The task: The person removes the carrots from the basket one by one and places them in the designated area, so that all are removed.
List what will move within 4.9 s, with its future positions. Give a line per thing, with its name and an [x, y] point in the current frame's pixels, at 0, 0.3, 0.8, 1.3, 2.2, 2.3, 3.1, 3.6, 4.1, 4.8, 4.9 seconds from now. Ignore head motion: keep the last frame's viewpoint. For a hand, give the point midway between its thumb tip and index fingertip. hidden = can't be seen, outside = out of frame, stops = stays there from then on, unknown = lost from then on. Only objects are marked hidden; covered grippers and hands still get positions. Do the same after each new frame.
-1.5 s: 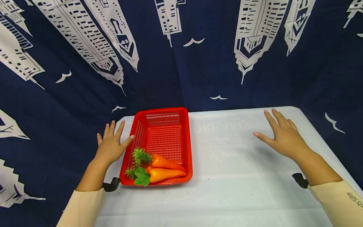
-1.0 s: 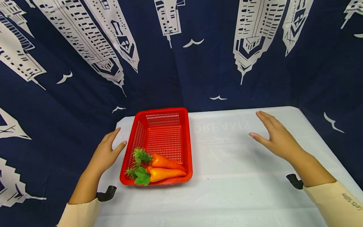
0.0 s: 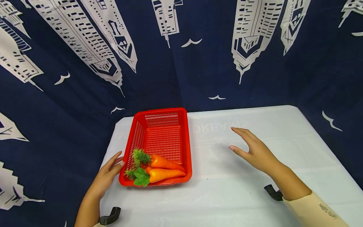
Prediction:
left hand: [127, 156] [127, 159] [128, 160] [128, 162] [127, 162] [128, 162] [126, 169] stops
right hand: [234, 138] [226, 143] [216, 149] [207, 153] [193, 159] [191, 159] [179, 161] [175, 160] [171, 161] [167, 162] [167, 162]

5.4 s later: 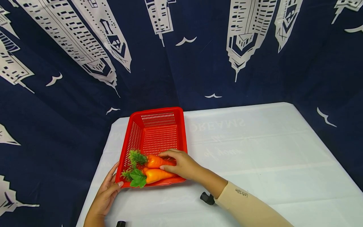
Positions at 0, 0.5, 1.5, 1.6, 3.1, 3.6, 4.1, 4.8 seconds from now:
dark orange carrot with feathery leaves: [158, 163] [158, 163] [160, 161] [160, 161] [163, 156] [165, 150] [168, 144] [178, 136]
right hand: [163, 162] [163, 162] [164, 160] [164, 160] [167, 155] [169, 150] [173, 144] [184, 135]

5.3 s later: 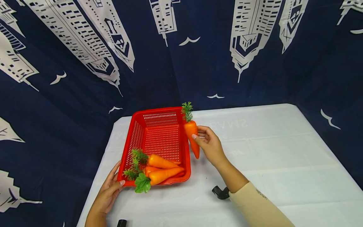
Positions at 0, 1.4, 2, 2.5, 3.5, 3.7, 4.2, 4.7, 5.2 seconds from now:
dark orange carrot with feathery leaves: [192, 134] [198, 134] [197, 134] [196, 137] [197, 137] stops
right hand: [197, 132] [204, 131] [204, 132] [203, 134] [203, 135] [204, 133] [207, 131] [209, 128] [208, 127]

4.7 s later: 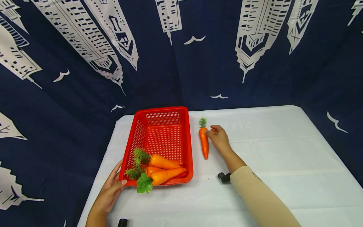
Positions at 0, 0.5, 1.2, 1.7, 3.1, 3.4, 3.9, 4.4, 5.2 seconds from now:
right hand: [213, 129] [212, 128] [206, 126] [203, 127] [193, 140] [189, 146] [182, 158] [175, 167] [171, 173]

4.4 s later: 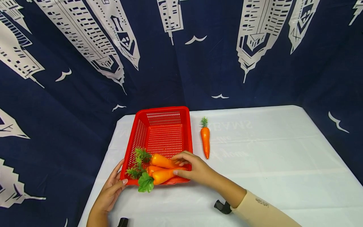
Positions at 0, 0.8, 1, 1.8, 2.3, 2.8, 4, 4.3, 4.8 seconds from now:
light orange carrot with broad leaves: [163, 176] [163, 176] [163, 176] [163, 175] [163, 176] [164, 172] [176, 153] [180, 148] [185, 142]
right hand: [176, 166] [172, 172] [171, 173] [171, 175] [170, 175] [172, 172] [182, 154] [185, 149] [191, 144]

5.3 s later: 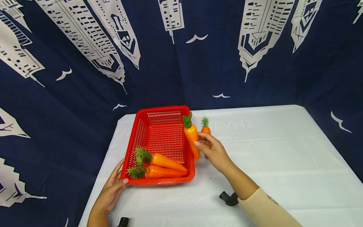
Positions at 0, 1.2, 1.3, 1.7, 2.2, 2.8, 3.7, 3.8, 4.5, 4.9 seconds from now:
light orange carrot with broad leaves: [193, 137] [210, 133] [211, 133] [214, 133] [216, 134] stops
right hand: [198, 139] [214, 132] [215, 132] [218, 131] [220, 132] stops

